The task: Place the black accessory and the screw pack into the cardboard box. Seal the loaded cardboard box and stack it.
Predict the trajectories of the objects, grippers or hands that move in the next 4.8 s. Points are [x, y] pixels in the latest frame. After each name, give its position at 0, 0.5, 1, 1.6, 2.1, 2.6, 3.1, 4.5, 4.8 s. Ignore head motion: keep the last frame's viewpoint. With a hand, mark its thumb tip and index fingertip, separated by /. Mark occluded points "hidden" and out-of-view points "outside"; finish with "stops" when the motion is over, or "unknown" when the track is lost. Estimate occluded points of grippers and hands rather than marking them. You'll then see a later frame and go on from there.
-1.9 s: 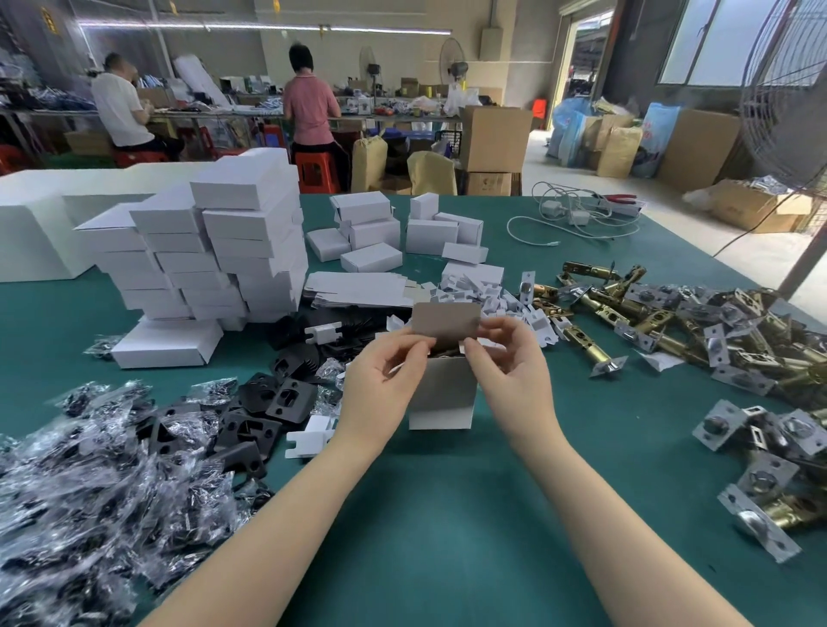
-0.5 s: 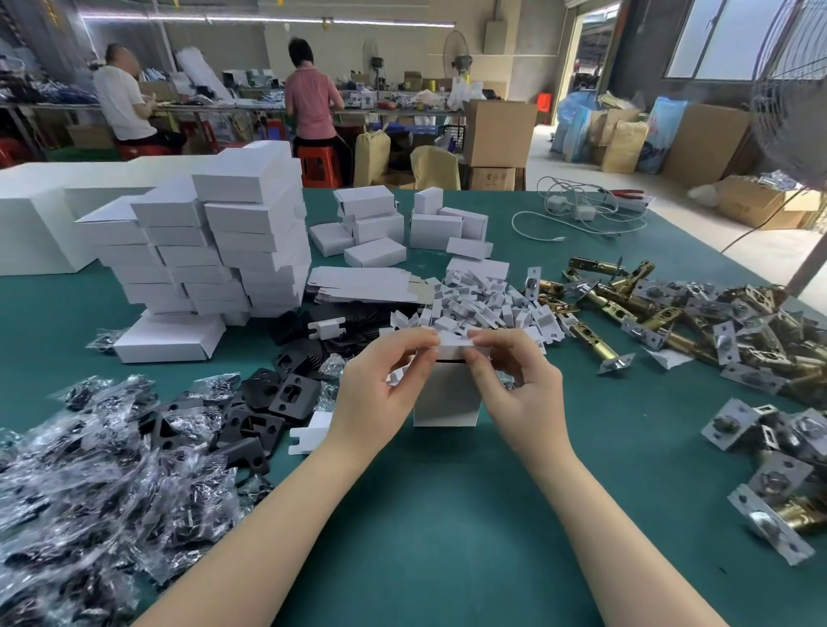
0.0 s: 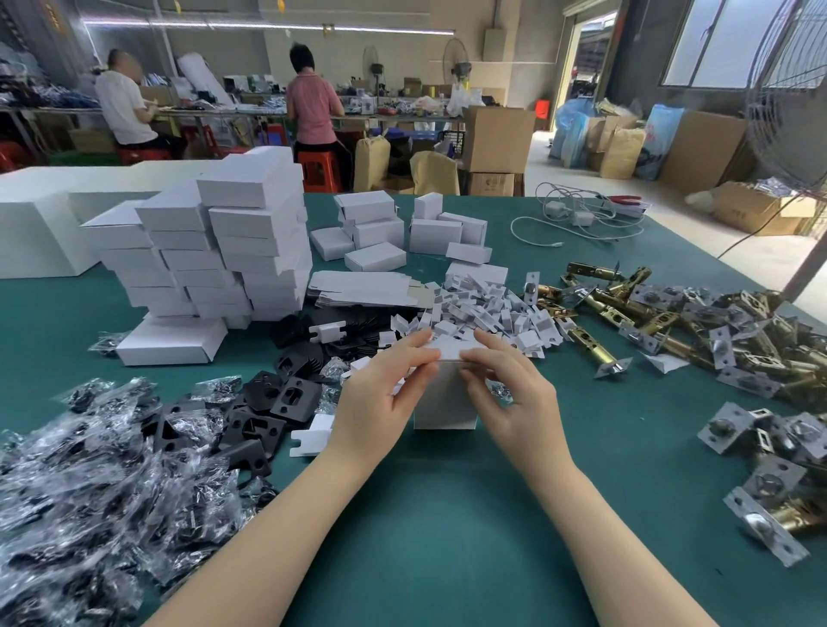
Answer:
white cardboard box: [446, 385] [451, 374] [179, 197] [174, 327] [189, 321] stops
white cardboard box: [364, 286] [364, 286] [364, 286] [364, 286] [364, 286] [364, 286] [364, 286] [388, 284] [374, 283]
left hand: [431, 364]/[438, 350] [437, 410]/[433, 365] [208, 220]/[161, 209] [197, 321]/[180, 328] [213, 332]/[205, 328] [326, 316]/[263, 272] [425, 407]/[442, 373] [359, 291]/[378, 265] [354, 299]/[368, 305]
right hand: [468, 375]/[461, 354] [448, 409]/[468, 346] [453, 391]/[465, 349] [450, 395]/[461, 355] [452, 399]/[455, 362] [450, 407]/[448, 373] [495, 373]/[496, 344] [470, 378]/[478, 359] [468, 375]/[474, 359]

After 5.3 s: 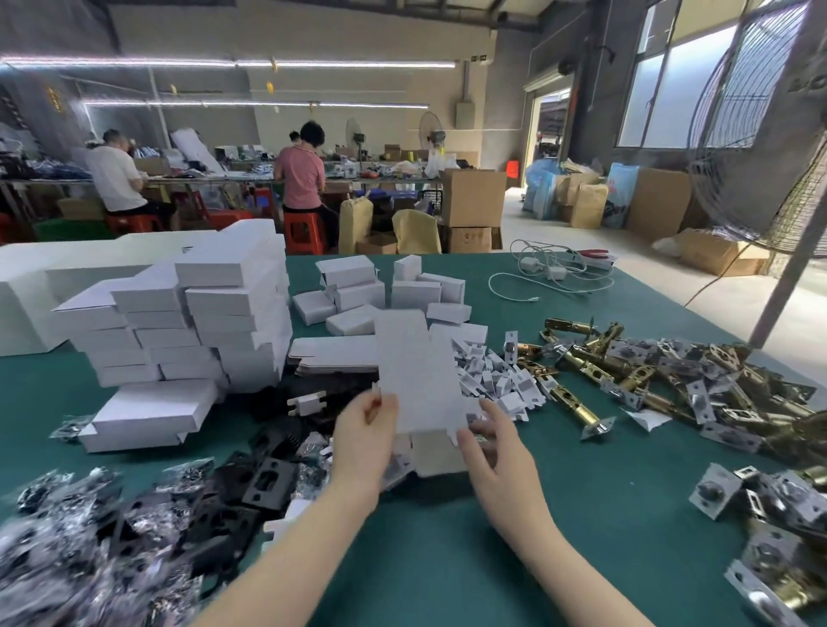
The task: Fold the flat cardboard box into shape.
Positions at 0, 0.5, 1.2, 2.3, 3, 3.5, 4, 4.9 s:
white cardboard box: [420, 381] [436, 407] [439, 413] [413, 437] [441, 451] [440, 474] [415, 458] [463, 414]
left hand: [391, 395]/[402, 396] [425, 458]/[409, 404] [423, 466]/[435, 402] [390, 416]/[411, 421] [431, 449]/[427, 435] [429, 463]/[427, 434] [392, 426]/[398, 435] [454, 472]/[415, 409]
right hand: [457, 434]/[469, 405] [440, 463]/[467, 402] [469, 460]/[472, 414] [457, 481]/[431, 424] [469, 432]/[465, 475] [471, 433]/[477, 469] [454, 449]/[453, 476] [476, 441]/[488, 415]

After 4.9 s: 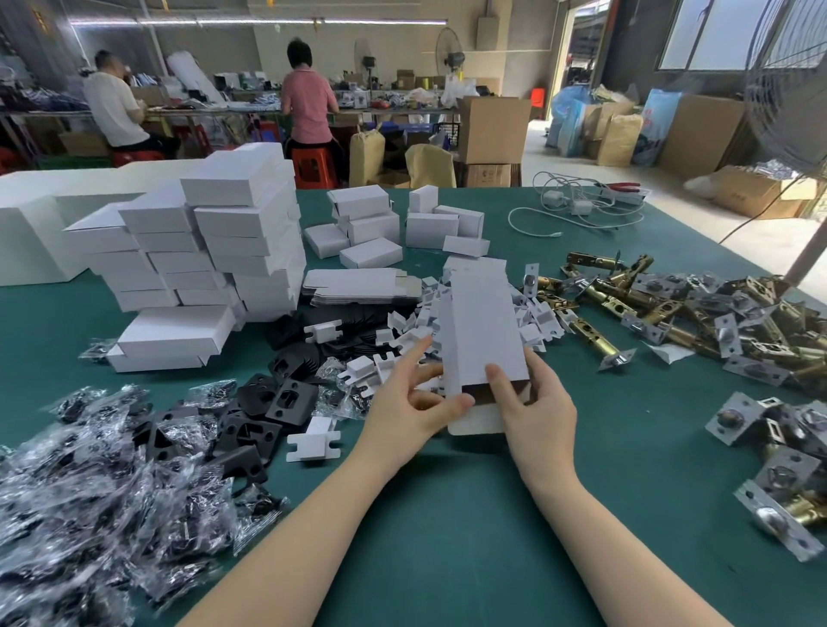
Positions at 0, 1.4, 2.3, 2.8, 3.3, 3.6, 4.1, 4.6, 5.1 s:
white cardboard box: [482, 336] [455, 357] [450, 354] [455, 365] [457, 344] [457, 333] [463, 383] stops
left hand: [471, 393]/[432, 334] [446, 381]/[442, 371] [435, 375]/[433, 359] [457, 385]/[456, 393] [456, 392]/[460, 371] [479, 406]/[474, 369] [459, 422]/[446, 341] [451, 417]/[439, 341] [446, 427]/[444, 342]
right hand: [493, 365]/[506, 341] [476, 382]/[480, 366] [457, 404]/[451, 389] [481, 376]/[484, 382] [473, 382]/[499, 352] [486, 370]/[509, 350] [487, 368]/[493, 341] [499, 362]/[500, 342] [501, 364]/[502, 343]

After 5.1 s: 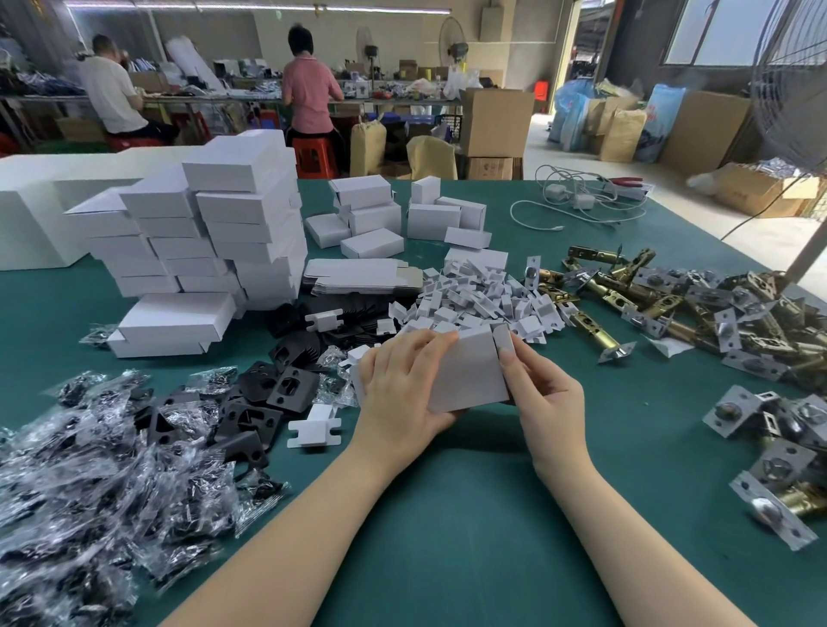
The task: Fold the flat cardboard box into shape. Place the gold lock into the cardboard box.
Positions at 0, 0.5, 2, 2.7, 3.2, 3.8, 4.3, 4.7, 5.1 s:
white cardboard box: [463, 371] [459, 370] [445, 362] [528, 391] [476, 365] [465, 355] stops
gold lock latch: [596, 331] [596, 331] [596, 331] [596, 331] [596, 331] [596, 331] [585, 325] [610, 337] [646, 333]
left hand: [447, 416]/[446, 331] [448, 411]/[443, 328] [466, 395]/[427, 321] [510, 448]/[499, 362] [467, 392]/[463, 364] [456, 386]/[453, 353] [459, 384]/[454, 352] [459, 384]/[453, 351] [449, 386]/[458, 344]
right hand: [502, 354]/[504, 332] [496, 357]/[493, 331] [477, 368]/[484, 336] [548, 348]/[538, 368] [584, 335]/[603, 318] [591, 327]/[614, 312] [565, 312]/[572, 307] [597, 309]/[595, 306] [633, 321]/[643, 314]

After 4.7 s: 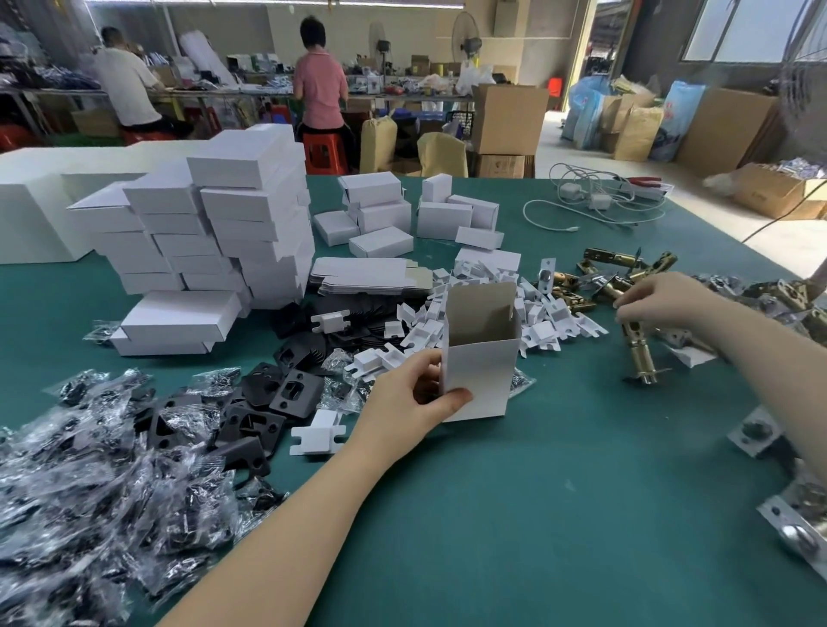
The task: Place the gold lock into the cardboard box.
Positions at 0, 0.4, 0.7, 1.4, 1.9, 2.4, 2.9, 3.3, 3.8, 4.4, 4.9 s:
white cardboard box: [478, 363] [480, 363] [477, 362] [470, 363] [472, 361] [443, 364] stops
gold lock latch: [640, 353] [673, 354] [596, 220] hidden hidden hidden hidden hidden hidden hidden hidden
small white plastic piece: hidden hidden hidden hidden hidden hidden [505, 339] [525, 317] [483, 294] hidden hidden
left hand: [470, 394]/[464, 358] [459, 394]/[470, 351] [446, 397]/[454, 352] [443, 396]/[445, 353] [429, 338]/[426, 310] [433, 356]/[431, 346] [436, 360]/[426, 350] [434, 359]/[429, 353] [437, 362]/[436, 341] [436, 361]/[438, 344] [367, 295]/[370, 272]
right hand: [615, 316]/[613, 312] [656, 330]/[666, 323] [608, 196]/[607, 193] [459, 292]/[460, 266] [481, 359]/[482, 358] [494, 353]/[497, 328] [499, 345]/[500, 325] [519, 314]/[523, 309] [482, 294]/[502, 256] [464, 339]/[459, 330] [446, 396]/[456, 355]

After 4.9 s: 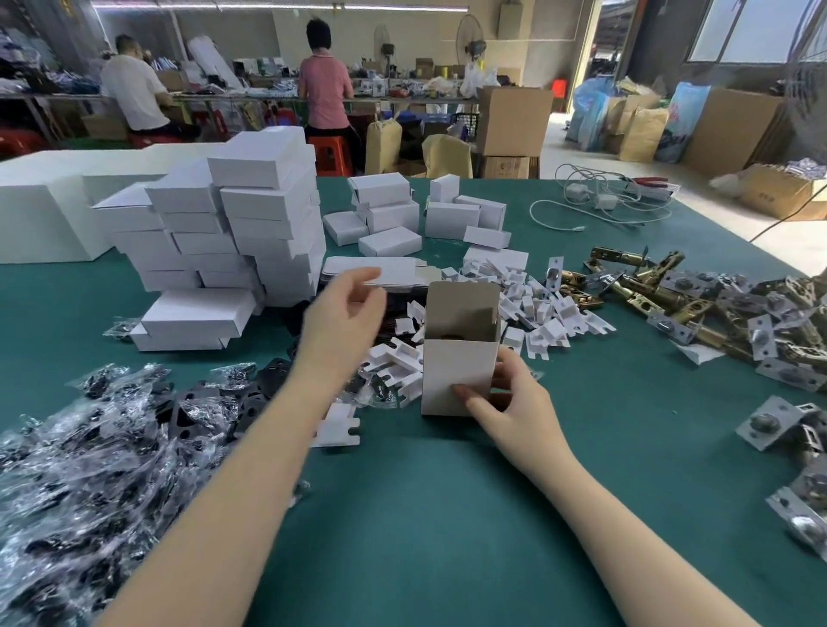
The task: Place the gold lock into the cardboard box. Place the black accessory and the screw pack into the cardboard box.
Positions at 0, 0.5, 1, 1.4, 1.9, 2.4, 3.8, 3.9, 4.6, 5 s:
black plastic plate: [312, 386] [312, 386] [316, 387] [329, 310] [449, 294] [468, 323] hidden hidden hidden hidden
clear bag of screws: [233, 376] hidden hidden hidden hidden hidden [237, 380] [235, 379] [483, 299] [483, 328]
left hand: [381, 292]/[384, 269] [283, 368]/[278, 361] [323, 380]/[305, 374] [327, 303]/[322, 296] [454, 295]/[470, 281] [463, 313]/[486, 309] [246, 374]/[248, 361] [247, 374]/[240, 357] [462, 296]/[473, 280] [464, 322]/[461, 324]

